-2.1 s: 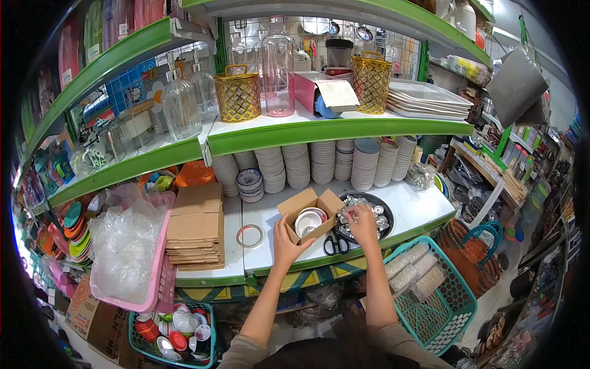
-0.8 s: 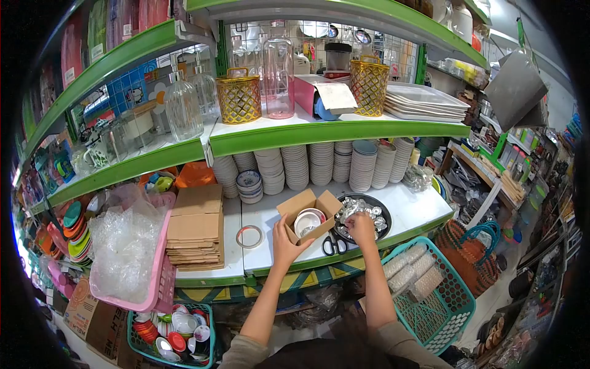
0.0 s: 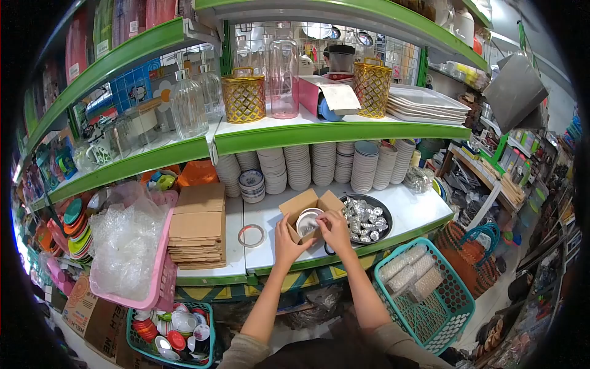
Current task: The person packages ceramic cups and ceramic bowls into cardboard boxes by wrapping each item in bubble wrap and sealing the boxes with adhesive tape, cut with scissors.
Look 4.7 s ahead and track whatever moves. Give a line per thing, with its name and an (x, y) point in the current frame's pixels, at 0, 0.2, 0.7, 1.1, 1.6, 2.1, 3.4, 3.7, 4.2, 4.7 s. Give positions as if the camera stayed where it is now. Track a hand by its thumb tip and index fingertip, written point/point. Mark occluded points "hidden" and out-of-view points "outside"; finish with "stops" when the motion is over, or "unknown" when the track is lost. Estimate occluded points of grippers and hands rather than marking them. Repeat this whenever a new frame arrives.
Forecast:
small cardboard box: (311, 216) (311, 217) (308, 218) (302, 225) (298, 228) stops
left hand: (314, 239)/(287, 214) (314, 238)/(287, 214) (313, 238)/(282, 211) (298, 239)/(273, 215) (288, 238)/(260, 222) (285, 237)/(284, 219) (297, 250)/(285, 223) stops
right hand: (320, 220)/(321, 218) (331, 211)/(343, 198) (331, 212)/(337, 203) (326, 225)/(332, 214) (323, 231)/(326, 214) (310, 236)/(314, 215) (302, 216)/(303, 210) (301, 214)/(299, 213) (297, 218)/(291, 216) (305, 221)/(310, 208)

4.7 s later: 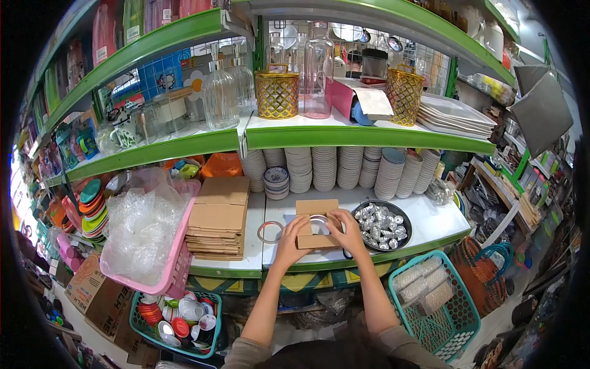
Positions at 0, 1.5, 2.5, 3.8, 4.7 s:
roll of adhesive tape: (270, 232) (270, 232) (270, 232) (272, 238) (300, 246)
left hand: (314, 248)/(308, 220) (313, 245)/(306, 221) (310, 231)/(294, 211) (277, 246)/(278, 240) (309, 263)/(308, 250)
right hand: (328, 222)/(333, 210) (324, 242)/(327, 225) (329, 224)/(342, 205) (328, 235)/(332, 221) (313, 253)/(314, 235)

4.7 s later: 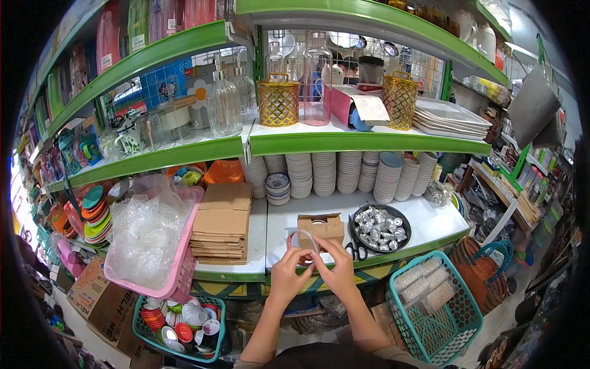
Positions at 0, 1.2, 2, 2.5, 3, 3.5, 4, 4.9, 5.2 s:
left hand: (312, 264)/(311, 252) (318, 270)/(298, 237) (317, 271)/(301, 234) (320, 270)/(303, 236) (318, 271)/(302, 237) (317, 272)/(300, 238) (318, 272)/(300, 238) (319, 273)/(298, 238) (318, 275)/(295, 240)
right hand: (315, 254)/(316, 236) (319, 262)/(320, 243) (321, 258)/(323, 240) (320, 259)/(322, 241) stops

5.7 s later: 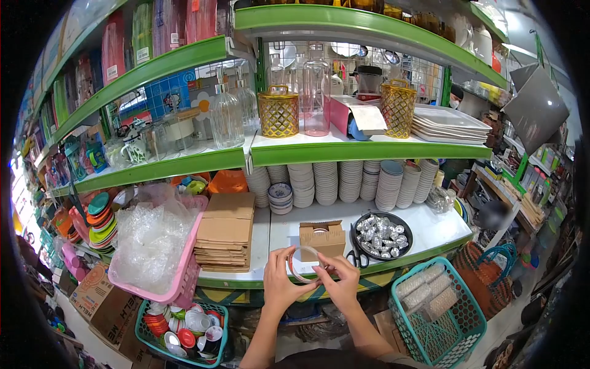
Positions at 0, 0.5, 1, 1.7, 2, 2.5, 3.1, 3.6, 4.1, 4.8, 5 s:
roll of adhesive tape: (304, 265) (302, 265) (303, 264) (306, 266) (310, 269) (311, 269) (304, 270) (309, 275) stops
left hand: (320, 280)/(294, 247) (317, 279)/(291, 247) (318, 277)/(291, 244) (318, 280)/(299, 247) (321, 283)/(304, 250) (318, 283)/(304, 250) (315, 286)/(299, 250) (321, 294)/(308, 256) (321, 294)/(306, 257) (321, 297)/(309, 259) (320, 298)/(310, 261)
right hand: (315, 268)/(320, 253) (313, 269)/(317, 253) (313, 268)/(318, 251) (317, 268)/(321, 254) (320, 266)/(326, 260) (320, 265)/(325, 258) (320, 269)/(322, 263) (324, 271)/(326, 269) (324, 272)/(321, 262) (323, 272)/(324, 270) (323, 271)/(325, 271)

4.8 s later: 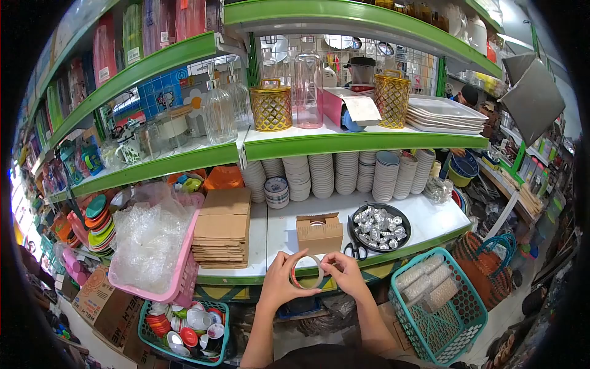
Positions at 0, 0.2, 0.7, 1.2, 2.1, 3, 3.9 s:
roll of adhesive tape: (307, 272) (308, 273) (311, 273) (315, 271) (317, 261) (316, 245) (313, 244)
left hand: (320, 291)/(307, 253) (319, 292)/(307, 255) (322, 289)/(311, 259) (330, 290)/(317, 260) (332, 276)/(315, 252) (326, 244)/(309, 236) (319, 250)/(315, 251)
right hand: (321, 265)/(321, 264) (321, 265)/(323, 265) (324, 261)/(327, 259) (328, 254)/(331, 251) (321, 238)/(325, 236) (311, 220)/(314, 217) (304, 219)/(305, 220)

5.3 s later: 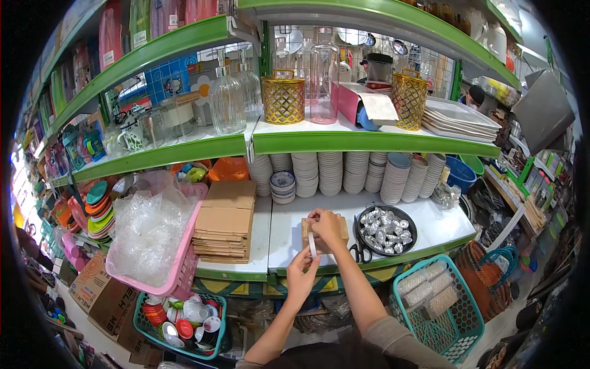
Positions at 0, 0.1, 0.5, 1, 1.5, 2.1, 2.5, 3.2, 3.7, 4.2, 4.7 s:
left hand: (317, 257)/(314, 244) (317, 258)/(313, 245) (316, 258)/(311, 245) (315, 258)/(309, 245) (313, 258)/(308, 245) (316, 259)/(310, 246) (314, 255)/(315, 254) (312, 254)/(314, 256) (311, 254)/(312, 254) stops
right hand: (307, 220)/(310, 218) (305, 220)/(310, 219) (306, 220)/(311, 218) (305, 221)/(310, 219) (305, 224)/(311, 218) (307, 232)/(311, 219) (310, 236)/(308, 218) (308, 233)/(309, 221) (304, 220)/(311, 220) (308, 235)/(310, 219) (325, 243)/(328, 233)

